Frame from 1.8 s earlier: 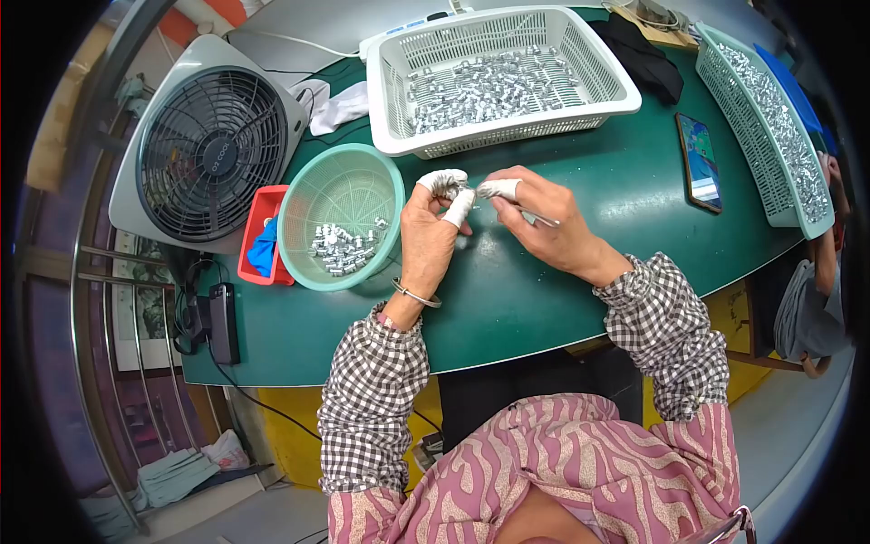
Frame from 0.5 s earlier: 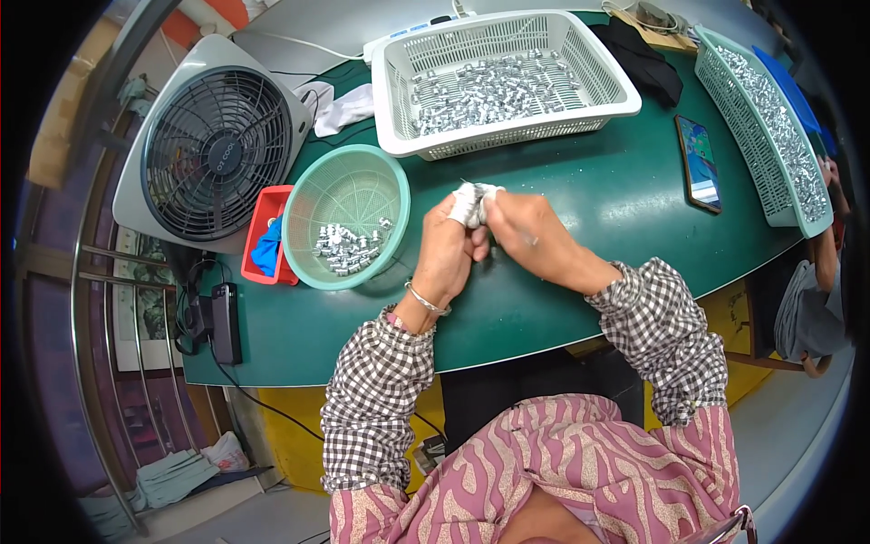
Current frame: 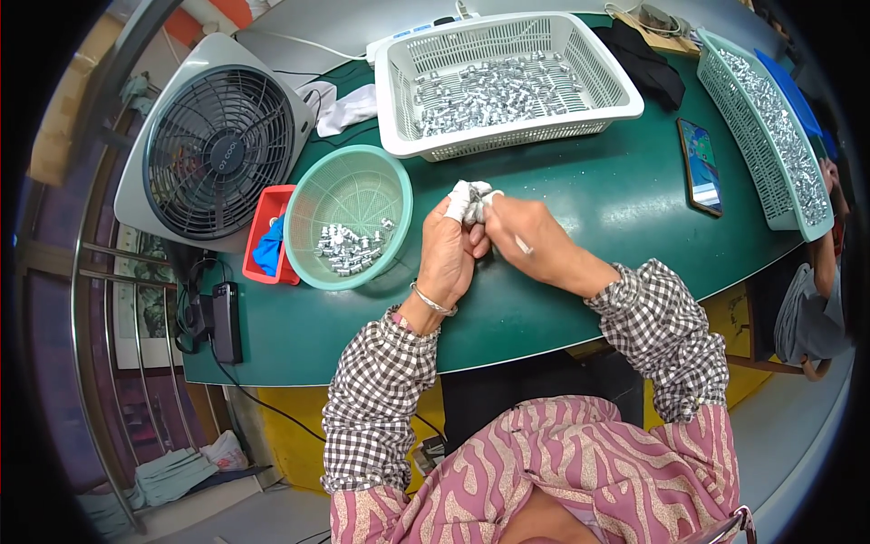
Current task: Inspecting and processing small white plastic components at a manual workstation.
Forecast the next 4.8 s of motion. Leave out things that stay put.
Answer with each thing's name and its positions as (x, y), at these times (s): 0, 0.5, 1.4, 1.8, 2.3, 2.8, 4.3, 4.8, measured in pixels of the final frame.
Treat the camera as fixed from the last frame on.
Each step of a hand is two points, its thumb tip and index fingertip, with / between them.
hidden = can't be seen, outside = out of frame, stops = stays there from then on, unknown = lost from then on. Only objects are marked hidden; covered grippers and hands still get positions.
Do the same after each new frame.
thin metal scraping tool: (499, 220) (489, 233) (491, 224) (494, 223) (496, 222) (509, 211) (520, 210) (518, 217)
right hand: (487, 217)/(495, 221) (490, 240)/(501, 236) (494, 235)/(506, 233) (491, 236)/(507, 235) (490, 229)/(508, 231) (502, 211)/(505, 200) (505, 213)/(506, 216) (502, 217)/(509, 221)

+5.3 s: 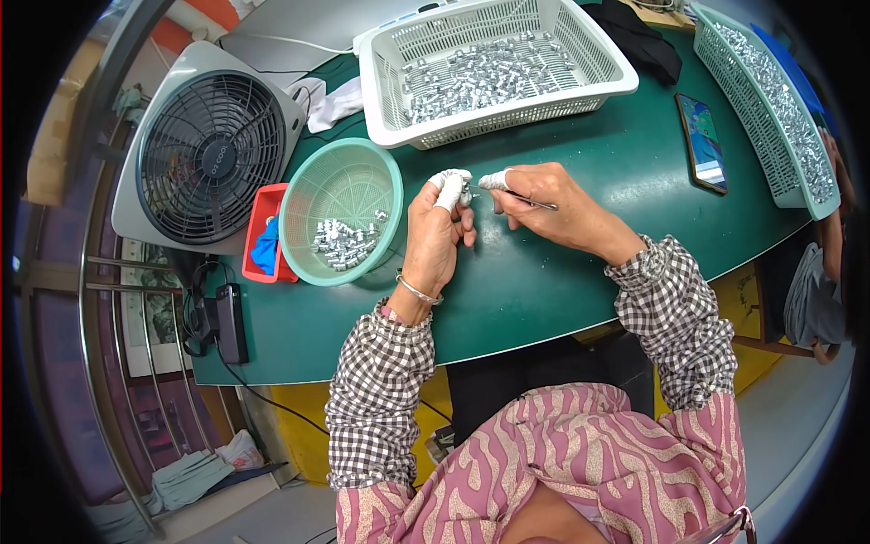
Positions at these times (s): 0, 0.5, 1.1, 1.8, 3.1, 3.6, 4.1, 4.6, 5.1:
thin metal scraping tool: (514, 196) (520, 192) (534, 158) (535, 160) (530, 158) (517, 183) (513, 191) (504, 205) (505, 212)
small silver cylindrical parts: (465, 194) (472, 198) (473, 203) (467, 113) hidden hidden hidden hidden hidden
left hand: (456, 180)/(467, 180) (463, 184)/(473, 184) (477, 203)/(467, 194) (474, 135)/(462, 129) (463, 178)/(472, 162) (446, 177)/(462, 168) (444, 178)/(463, 169) stops
right hand: (495, 201)/(496, 201) (502, 195)/(503, 204) (518, 154)/(524, 172) (523, 158)/(518, 163) (517, 159)/(511, 153) (505, 185)/(500, 177) (503, 192)/(497, 183) (498, 200)/(503, 198) (490, 210)/(504, 210)

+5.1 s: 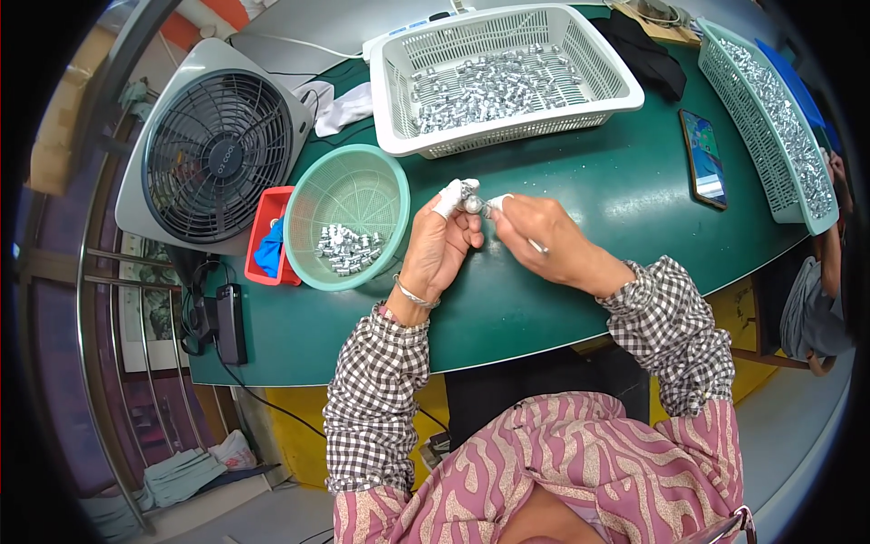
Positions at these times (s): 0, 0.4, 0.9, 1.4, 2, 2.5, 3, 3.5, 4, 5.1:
thin metal scraping tool: (511, 226) (499, 230) (506, 217) (503, 197) (489, 224) (488, 220) (490, 219) (490, 223) (499, 215) (516, 223)
left hand: (451, 186)/(474, 186) (455, 186)/(482, 191) (466, 188)/(494, 195) (466, 185)/(492, 190) (461, 188)/(486, 193) (463, 188)/(487, 190) (462, 188)/(487, 190) (459, 186)/(487, 188) (468, 188)/(495, 195) (444, 188)/(466, 184)
right hand: (497, 223)/(510, 224) (498, 229)/(511, 230) (489, 218)/(499, 226) (492, 193)/(490, 217) (501, 233)/(506, 230) (495, 232)/(503, 227) (499, 231)/(507, 228) (495, 233)/(506, 231) (491, 224)/(506, 224) (497, 222)/(516, 229)

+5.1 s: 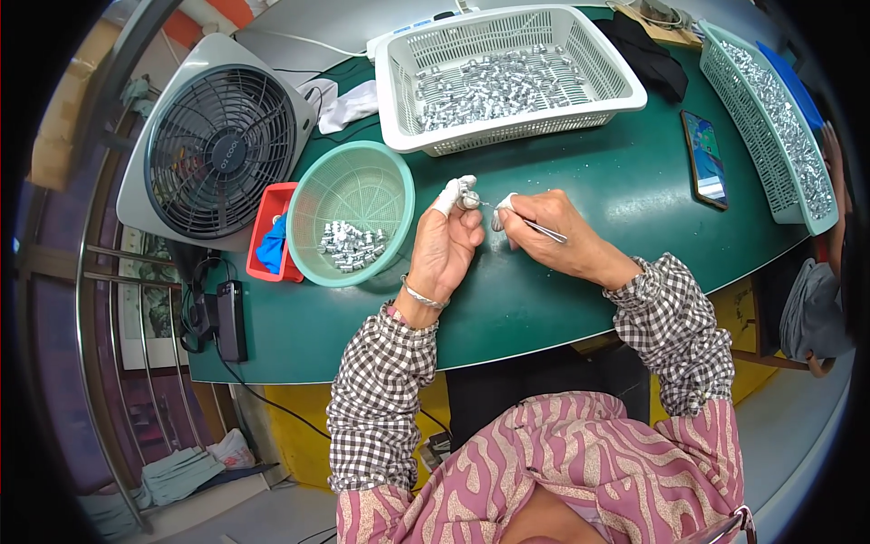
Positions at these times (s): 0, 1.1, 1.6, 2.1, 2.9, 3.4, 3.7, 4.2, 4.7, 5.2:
thin metal scraping tool: (522, 220) (523, 207) (521, 201) (521, 202) (545, 172) (550, 170) (549, 171) (542, 180) stops
small silver cylindrical parts: (469, 197) (474, 201) (474, 203) (474, 200) (483, 210) (482, 130) hidden hidden hidden hidden
left hand: (450, 186)/(472, 182) (463, 186)/(477, 188) (465, 188)/(477, 189) (466, 189)/(477, 187) (493, 224)/(477, 216) (493, 147)/(480, 137) (431, 108)/(417, 94) (384, 229)/(372, 223) (378, 217)/(371, 205) (481, 188)/(485, 178)
right hand: (503, 218)/(522, 226) (505, 206)/(515, 215) (505, 204)/(503, 213) (504, 203)/(503, 213) (532, 169)/(524, 182) (537, 169)/(524, 178) (534, 166)/(521, 171) (529, 176)/(515, 182) (526, 179)/(511, 182) (528, 175)/(516, 176)

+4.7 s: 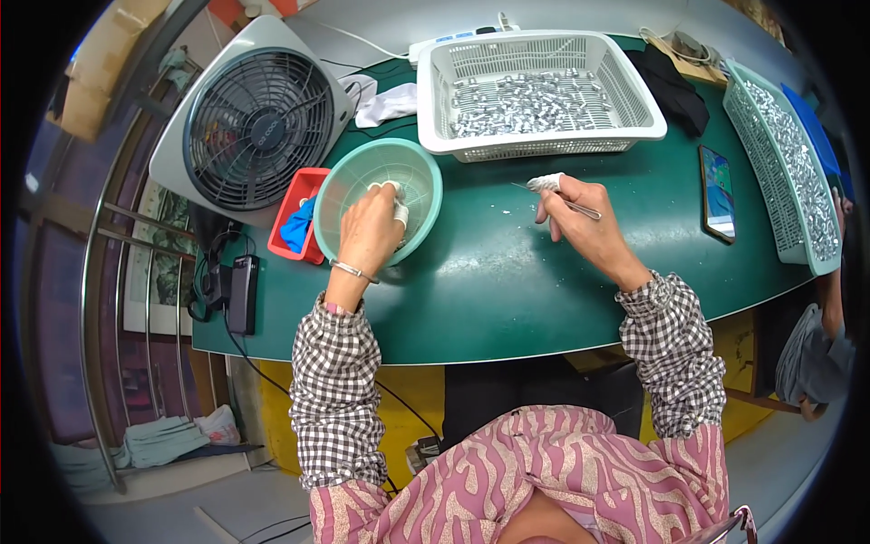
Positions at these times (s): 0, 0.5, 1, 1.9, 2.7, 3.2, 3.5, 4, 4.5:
thin metal scraping tool: (557, 199) (561, 193) (548, 215) (535, 228) (513, 237) (517, 219) (513, 233) (513, 233) (517, 227)
small silver cylindrical parts: hidden (511, 199) (492, 200) (498, 201) (496, 212) (500, 212) (496, 209) (499, 208) (503, 214)
left hand: (403, 213)/(397, 201) (504, 197)/(509, 189) (476, 193)/(493, 192) (479, 193)/(497, 192) (488, 192)/(514, 202) (493, 193)/(517, 195) (493, 194)/(511, 195) (490, 191)/(511, 195) (497, 197)/(517, 201)
right hand: (546, 194)/(532, 195) (549, 190)/(537, 191) (535, 210)/(525, 205) (526, 219)/(536, 222) (521, 240)/(528, 239) (510, 225)/(521, 224) (511, 235)/(522, 233) stops

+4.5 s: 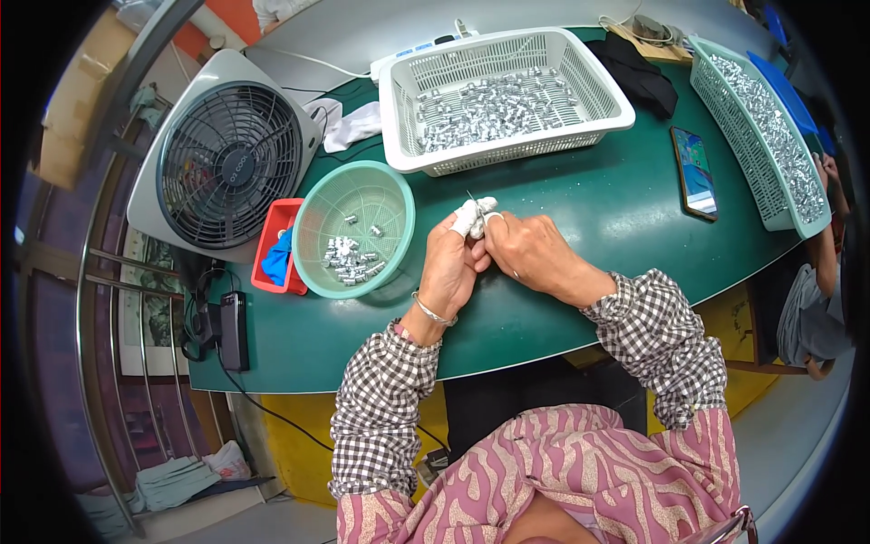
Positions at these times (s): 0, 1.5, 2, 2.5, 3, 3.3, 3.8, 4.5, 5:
thin metal scraping tool: (493, 234) (520, 214) (524, 209) (524, 209) (528, 225) (524, 225) (518, 222) (514, 208) (520, 202)
left hand: (471, 207)/(491, 208) (457, 199)/(473, 197) (479, 221)/(473, 208) (475, 226)/(468, 216) (451, 207)/(470, 201) (452, 207)/(469, 199) (456, 212)/(470, 209) (461, 211)/(474, 207) (466, 213)/(479, 213)
right hand: (493, 242)/(505, 239) (510, 212)/(521, 220) (515, 206)/(525, 214) (512, 204)/(525, 214) (508, 218)/(510, 238) (505, 220)/(511, 241) (501, 218)/(503, 218) (500, 218)/(490, 209) (505, 214)/(496, 207)

